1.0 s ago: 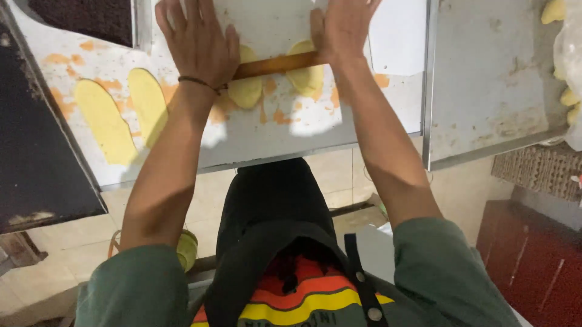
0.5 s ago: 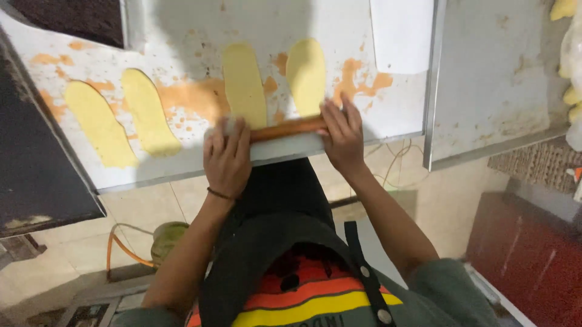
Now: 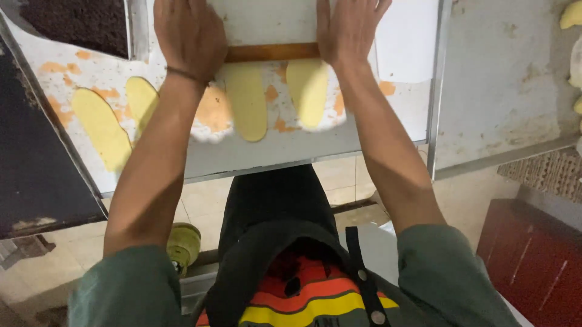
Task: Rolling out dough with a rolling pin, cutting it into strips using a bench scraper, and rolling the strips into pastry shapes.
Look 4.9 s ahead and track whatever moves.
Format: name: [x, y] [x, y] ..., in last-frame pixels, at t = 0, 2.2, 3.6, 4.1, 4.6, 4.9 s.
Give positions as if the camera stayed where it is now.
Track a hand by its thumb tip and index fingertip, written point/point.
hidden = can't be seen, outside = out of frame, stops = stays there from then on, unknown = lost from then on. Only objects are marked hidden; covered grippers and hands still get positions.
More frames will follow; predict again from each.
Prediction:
flat oval yellow dough piece: [246, 98] [242, 101] [184, 94] [193, 111] stops

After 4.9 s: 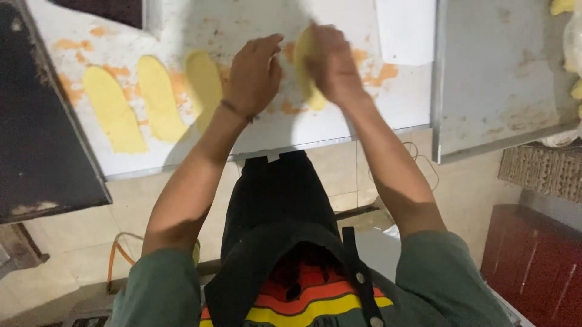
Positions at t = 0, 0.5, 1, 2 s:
flat oval yellow dough piece: [309, 69] [315, 75] [316, 77] [254, 68]
left hand: [272, 59]/[280, 41] [296, 42]/[303, 41] [309, 54]/[308, 51] [254, 104]/[256, 108]
right hand: [317, 53]/[317, 16] [325, 43]/[322, 38] [331, 54]/[330, 57] [269, 102]/[268, 101]

